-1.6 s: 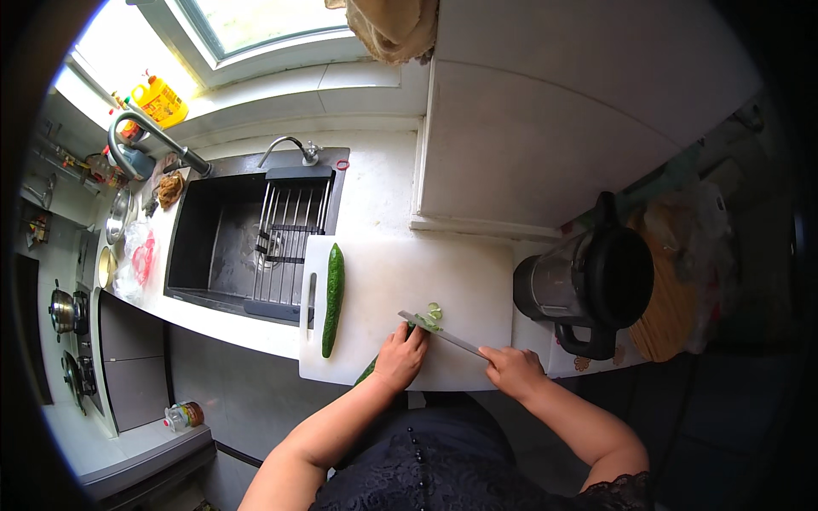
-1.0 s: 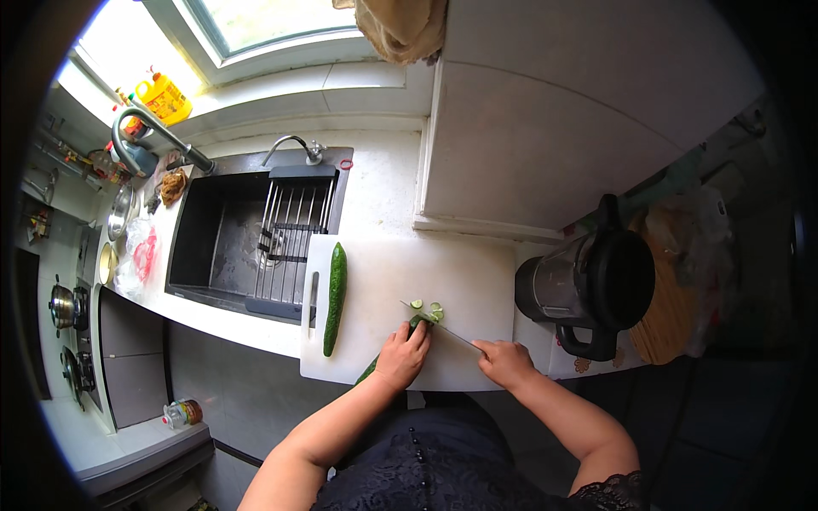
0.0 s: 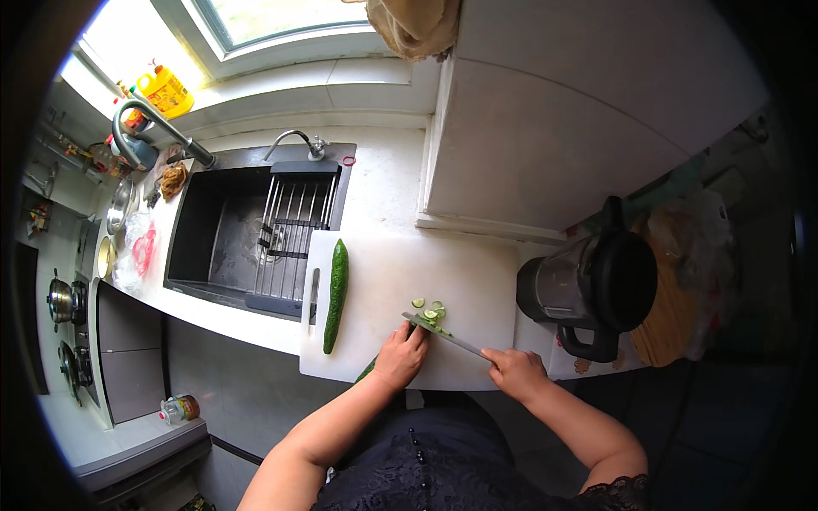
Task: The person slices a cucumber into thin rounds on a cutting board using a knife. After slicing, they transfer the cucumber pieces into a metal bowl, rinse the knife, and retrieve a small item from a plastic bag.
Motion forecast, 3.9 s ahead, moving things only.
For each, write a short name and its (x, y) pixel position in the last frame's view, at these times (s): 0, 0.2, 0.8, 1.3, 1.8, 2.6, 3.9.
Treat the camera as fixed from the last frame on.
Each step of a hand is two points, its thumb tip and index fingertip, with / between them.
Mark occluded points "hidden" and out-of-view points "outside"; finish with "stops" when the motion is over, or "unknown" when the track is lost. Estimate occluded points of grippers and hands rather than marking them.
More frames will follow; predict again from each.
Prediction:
right hand: (492, 366)/(484, 352) (484, 361)/(477, 347) (490, 363)/(482, 349) (486, 358)/(476, 344) (476, 354)/(467, 341) (477, 354)/(468, 341) (483, 362)/(474, 350)

